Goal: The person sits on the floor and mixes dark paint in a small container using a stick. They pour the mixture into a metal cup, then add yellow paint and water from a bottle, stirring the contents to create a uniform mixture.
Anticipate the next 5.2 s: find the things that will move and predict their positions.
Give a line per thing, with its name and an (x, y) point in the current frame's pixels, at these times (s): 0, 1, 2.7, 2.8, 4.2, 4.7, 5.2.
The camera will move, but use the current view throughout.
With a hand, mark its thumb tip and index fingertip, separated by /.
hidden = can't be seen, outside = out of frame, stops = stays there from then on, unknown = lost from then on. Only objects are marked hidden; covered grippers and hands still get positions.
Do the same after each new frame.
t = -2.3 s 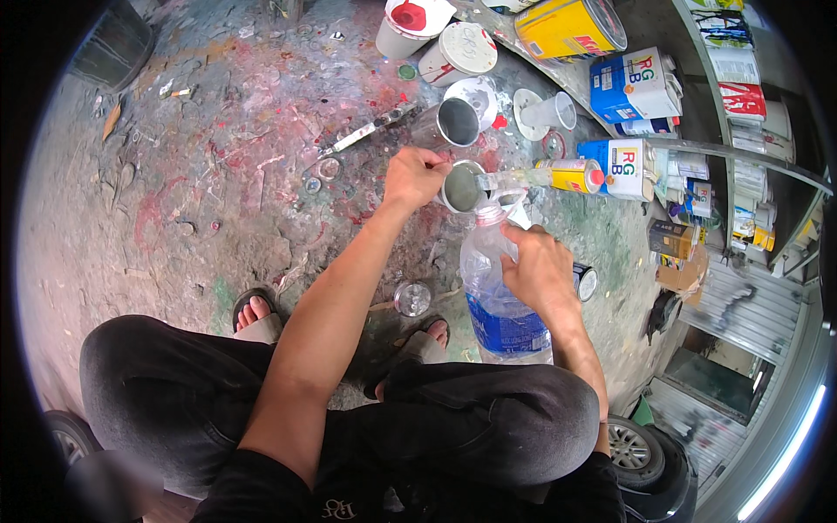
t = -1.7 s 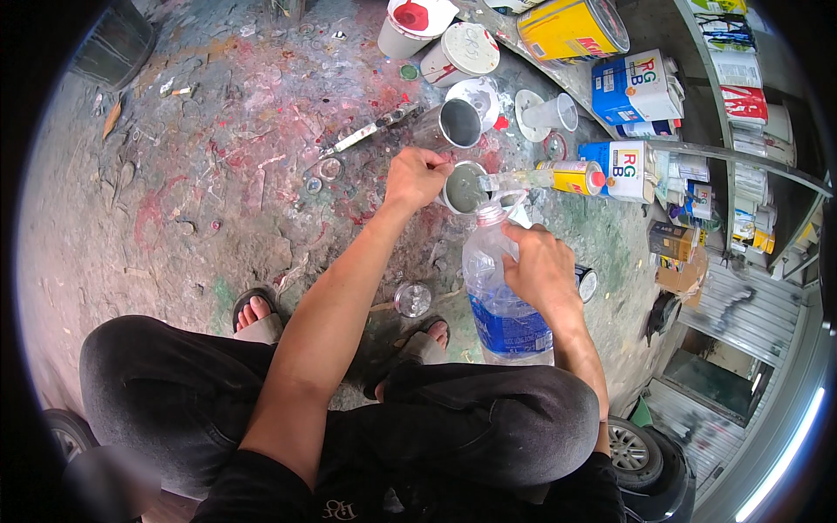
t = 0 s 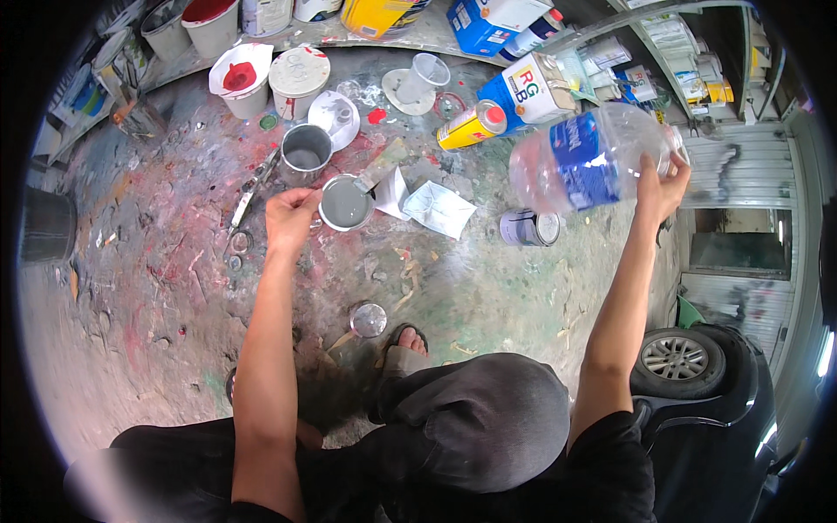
large clear plastic bottle with blue label: (591, 160) (538, 165) stops
flat paint stirring stick: (381, 165) (381, 165) (370, 194) (369, 192) (375, 181) (379, 187) (381, 192)
right hand: (642, 156)/(667, 156) (423, 155)/(446, 130) (364, 194)/(382, 198) (365, 190)/(385, 197) (374, 177)/(396, 186) (382, 180)/(391, 181) (385, 184)/(393, 180)

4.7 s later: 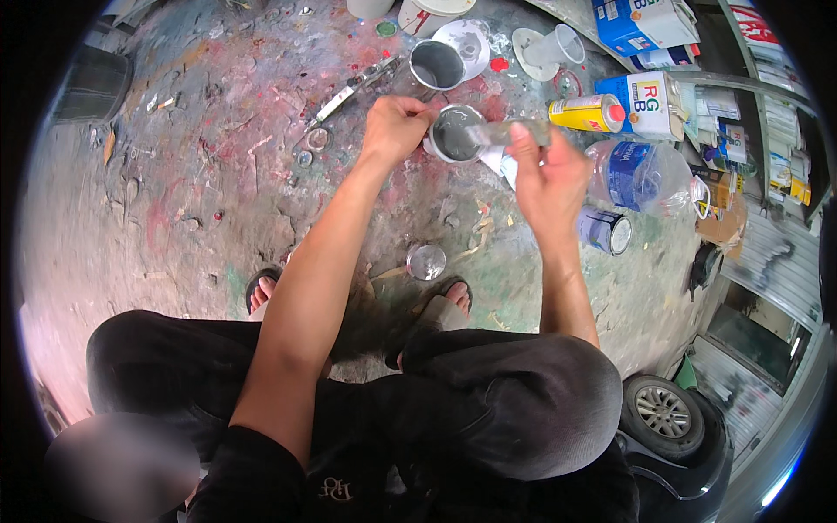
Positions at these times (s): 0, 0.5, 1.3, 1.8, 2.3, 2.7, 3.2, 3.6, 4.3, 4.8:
flat paint stirring stick: (504, 133) (502, 139) (523, 130) (517, 125) (513, 128) (506, 139) (520, 129) (513, 125) (511, 120) (507, 127)
right hand: (516, 128)/(519, 132) (517, 133)/(521, 133) (541, 129)/(548, 122) (548, 121)/(553, 122) (537, 118)/(540, 121) (524, 129)/(530, 132) (529, 122)/(538, 124) (539, 118)/(542, 118) (531, 112)/(536, 117) (523, 121)/(530, 119)

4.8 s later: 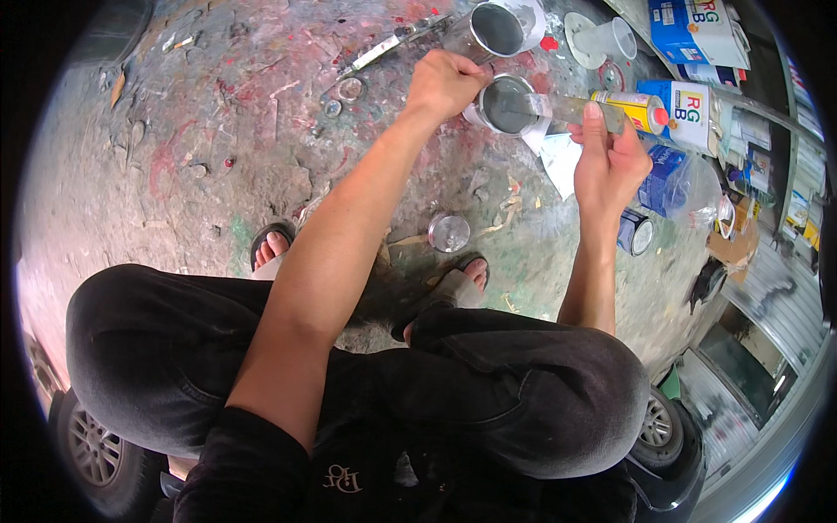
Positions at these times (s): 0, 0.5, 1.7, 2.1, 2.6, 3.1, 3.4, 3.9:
flat paint stirring stick: (562, 109) (559, 113) (548, 111) (548, 119) (544, 117) (552, 111) (539, 109) (544, 113)
right hand: (584, 107)/(588, 106) (579, 108)/(579, 111) (559, 110)/(562, 110) (557, 114)/(560, 115) (557, 114)/(562, 117) (561, 110)/(566, 114) (551, 106)/(558, 124) (554, 111)/(558, 116)

